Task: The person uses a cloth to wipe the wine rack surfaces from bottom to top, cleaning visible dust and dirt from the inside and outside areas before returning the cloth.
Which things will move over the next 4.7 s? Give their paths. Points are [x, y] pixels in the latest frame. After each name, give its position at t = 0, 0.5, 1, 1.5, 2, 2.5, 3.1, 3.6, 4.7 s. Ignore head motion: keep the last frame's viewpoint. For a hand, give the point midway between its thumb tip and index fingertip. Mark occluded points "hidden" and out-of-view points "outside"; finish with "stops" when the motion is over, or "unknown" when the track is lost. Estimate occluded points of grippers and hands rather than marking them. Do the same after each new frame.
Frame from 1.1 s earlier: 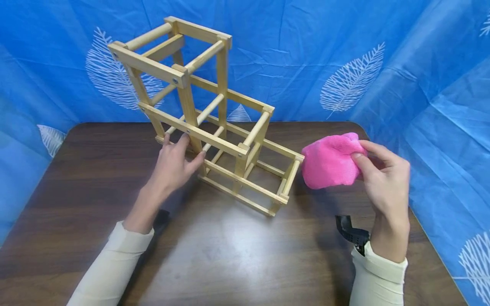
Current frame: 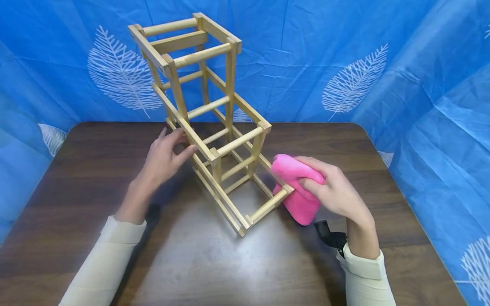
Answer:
wooden wine rack: [209, 123] [211, 125] [220, 127] stops
pink cloth: [297, 185] [296, 132] [274, 126] [268, 128] [276, 144] [279, 148] [279, 147] [279, 147] [263, 139]
left hand: [195, 140] [193, 137] [201, 140] [200, 137] [201, 138] [199, 137] [200, 147] [214, 164] [206, 163]
right hand: [299, 169] [309, 123] [283, 116] [275, 123] [285, 149] [290, 148] [285, 141] [285, 143] [271, 151]

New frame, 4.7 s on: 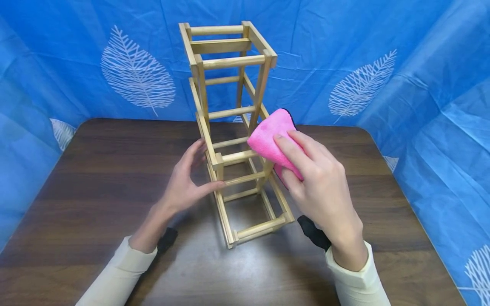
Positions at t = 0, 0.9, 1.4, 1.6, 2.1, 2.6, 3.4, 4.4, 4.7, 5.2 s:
pink cloth: [274, 139] [263, 144] [255, 148] [250, 154] [262, 147] [280, 144] [286, 152] [276, 129] [282, 140] [288, 160]
right hand: [282, 151] [252, 165] [236, 171] [228, 177] [246, 166] [275, 161] [293, 146] [281, 116] [285, 130] [295, 152]

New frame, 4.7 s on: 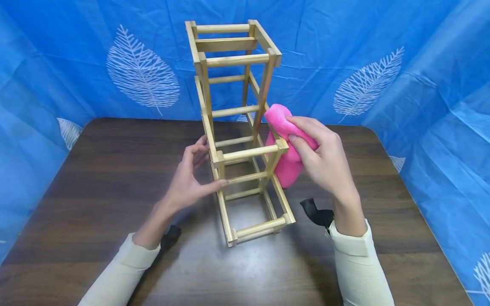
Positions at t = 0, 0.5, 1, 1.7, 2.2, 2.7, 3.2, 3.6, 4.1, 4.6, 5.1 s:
pink cloth: [287, 139] [294, 158] [300, 169] [293, 186] [285, 187] [277, 193] [266, 202] [265, 218] [279, 204] [275, 203] [265, 206]
right hand: [290, 128] [300, 150] [311, 162] [298, 172] [287, 187] [285, 215] [256, 224] [249, 243] [285, 226] [271, 226] [249, 232]

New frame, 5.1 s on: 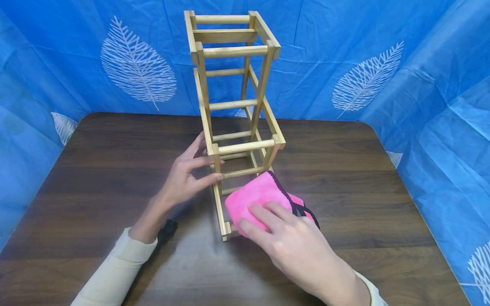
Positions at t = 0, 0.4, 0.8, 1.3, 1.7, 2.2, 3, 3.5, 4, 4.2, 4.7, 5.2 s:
wooden wine rack: [231, 121] [231, 121] [231, 121] [232, 121] [231, 120] [232, 121] [232, 121] [232, 121] [241, 126] [245, 128] [246, 127] [259, 130]
pink cloth: [263, 201] [247, 207] [250, 195] [254, 207] [271, 206] [280, 205] [288, 197] [306, 168] [298, 158] [298, 155] [302, 157] [321, 154]
left hand: [221, 169] [221, 168] [220, 167] [219, 167] [220, 169] [219, 169] [219, 172] [216, 173] [224, 176] [226, 169] [212, 184] [206, 175]
right hand: [248, 227] [227, 227] [226, 208] [236, 232] [262, 234] [282, 219] [292, 181] [329, 153] [320, 144] [318, 142] [326, 143] [354, 140]

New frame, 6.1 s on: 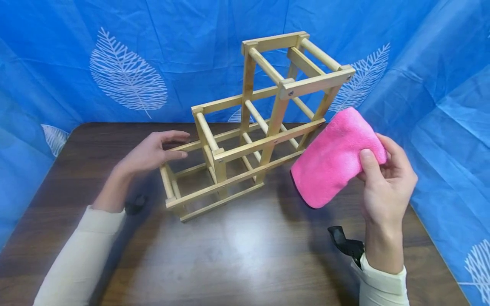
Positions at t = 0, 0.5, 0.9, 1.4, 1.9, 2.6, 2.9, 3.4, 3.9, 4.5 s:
pink cloth: [335, 156] [346, 149] [344, 146] [342, 143] [329, 139] [309, 141] [299, 142] [285, 146] [250, 148] [250, 149]
left hand: [189, 146] [170, 163] [172, 169] [179, 160] [171, 152] [174, 155] [175, 155] unknown
right hand: [372, 143] [384, 139] [380, 135] [372, 133] [336, 136] [307, 144] [292, 149] [275, 155] [239, 168] [233, 172]

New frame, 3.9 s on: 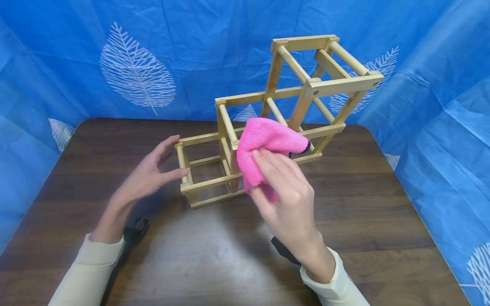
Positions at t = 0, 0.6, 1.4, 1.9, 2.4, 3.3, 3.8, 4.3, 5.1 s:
pink cloth: [265, 148] [264, 149] [298, 142] [303, 145] [331, 141] [379, 138] [388, 101] [386, 81] [339, 78]
right hand: [253, 167] [247, 171] [284, 159] [295, 160] [330, 146] [412, 136] [417, 80] [381, 87] [308, 110]

